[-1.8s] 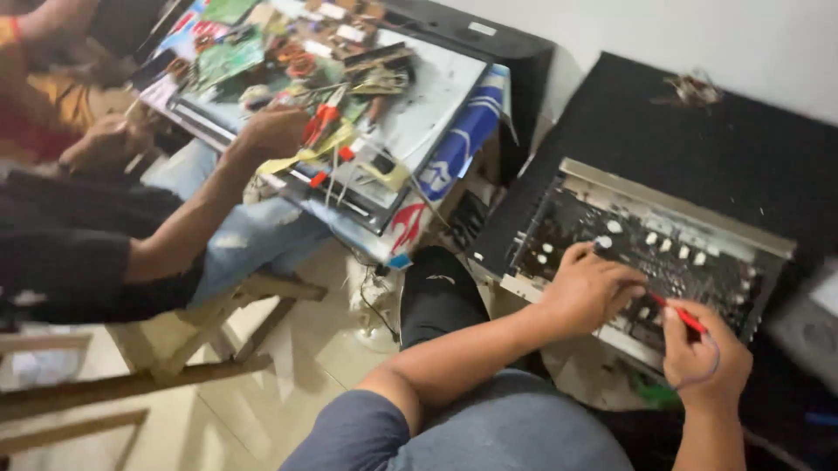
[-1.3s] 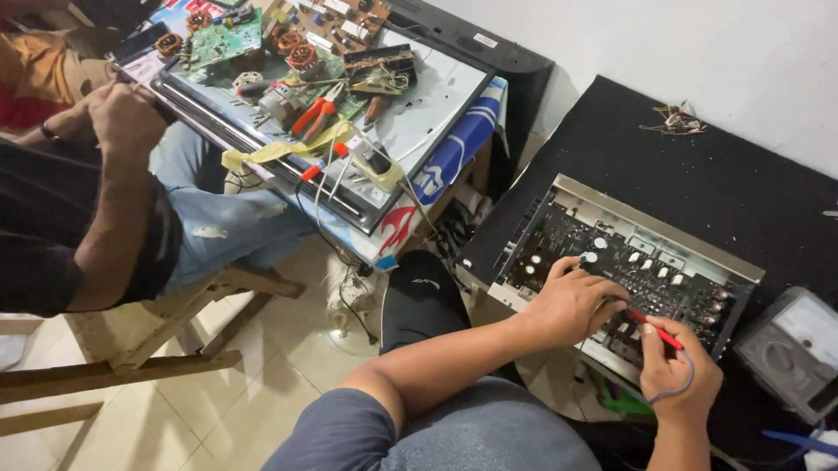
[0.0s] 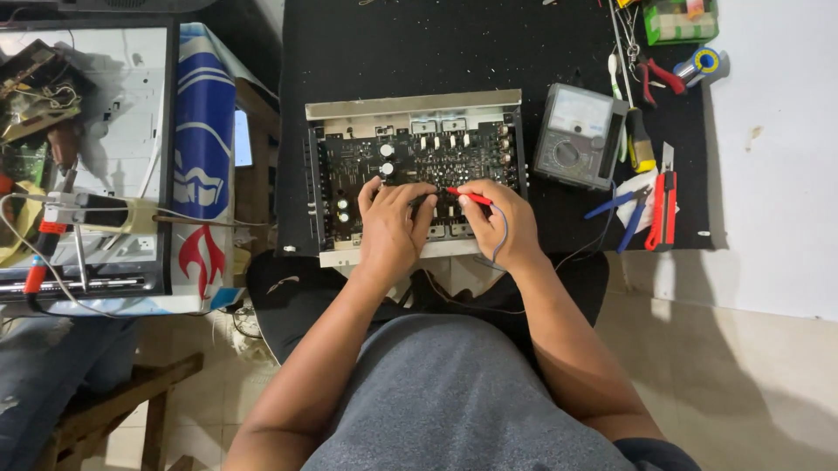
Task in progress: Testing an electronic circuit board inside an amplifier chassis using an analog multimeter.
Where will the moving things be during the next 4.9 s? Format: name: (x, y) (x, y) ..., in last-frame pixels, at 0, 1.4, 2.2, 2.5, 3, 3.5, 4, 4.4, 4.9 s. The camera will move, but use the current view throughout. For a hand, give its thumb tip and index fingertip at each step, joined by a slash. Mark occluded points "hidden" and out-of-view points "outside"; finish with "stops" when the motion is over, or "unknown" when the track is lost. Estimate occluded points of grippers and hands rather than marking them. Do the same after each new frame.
red multimeter test probe: (474, 198) (472, 196) (473, 197) (471, 197) (473, 197) (472, 197) (488, 188) (505, 178) (497, 190)
black multimeter test probe: (419, 200) (419, 200) (417, 199) (418, 199) (418, 199) (418, 199) (397, 196) (411, 199) (418, 205)
left hand: (435, 200)/(432, 192) (435, 198)/(433, 191) (434, 196)/(433, 188) (435, 196)/(433, 187) (434, 196)/(433, 188) (434, 196)/(433, 187) (413, 184)/(420, 172) (426, 197)/(428, 179) (436, 203)/(437, 191)
right hand: (461, 199)/(460, 193) (459, 196)/(457, 190) (460, 199)/(459, 192) (459, 200)/(458, 193) (459, 200)/(458, 194) (460, 199)/(459, 192) (474, 186)/(470, 178) (502, 179)/(498, 166) (486, 187)/(482, 182)

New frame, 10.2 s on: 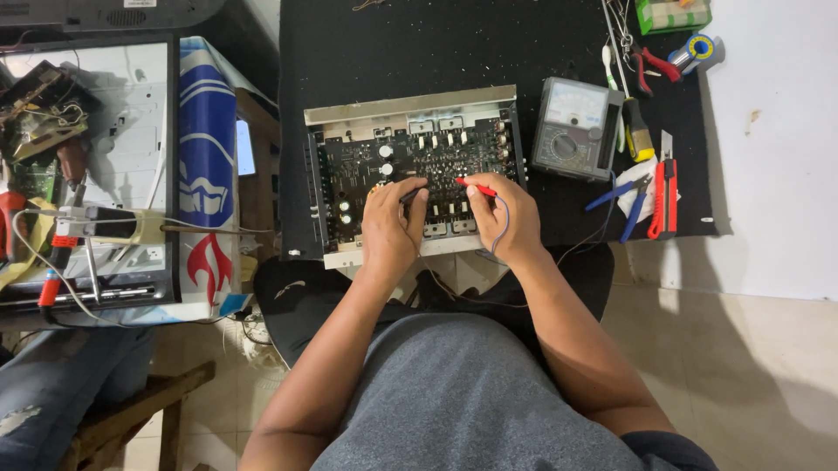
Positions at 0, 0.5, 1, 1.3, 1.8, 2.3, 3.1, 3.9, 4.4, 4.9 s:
black multimeter test probe: (409, 195) (409, 195) (408, 195) (408, 195) (408, 195) (408, 195) (408, 195) (400, 195) (402, 194) (356, 199)
left hand: (425, 192)/(424, 181) (425, 192)/(424, 182) (426, 193)/(424, 183) (426, 193)/(424, 182) (425, 193)/(423, 182) (425, 191)/(424, 181) (425, 192)/(424, 183) (414, 189)/(416, 176) (417, 190)/(416, 177) (372, 195)/(371, 178)

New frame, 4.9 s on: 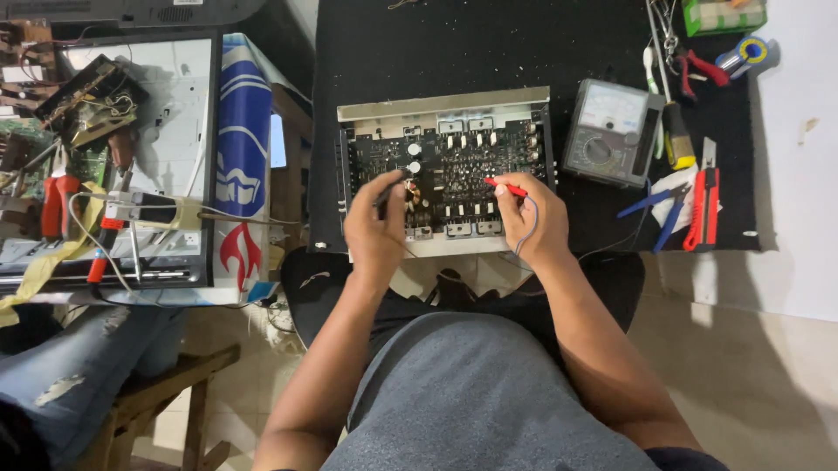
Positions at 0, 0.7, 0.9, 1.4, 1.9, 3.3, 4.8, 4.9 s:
black multimeter test probe: (384, 195) (356, 179) (361, 183) (364, 183) (364, 183) (360, 181) (358, 188) (358, 189)
left hand: (399, 192)/(399, 175) (369, 171)/(367, 164) (375, 175)/(372, 170) (378, 177)/(376, 170) (377, 176)/(376, 171) (374, 179)/(375, 176) (365, 180)/(368, 177) (363, 180)/(369, 178)

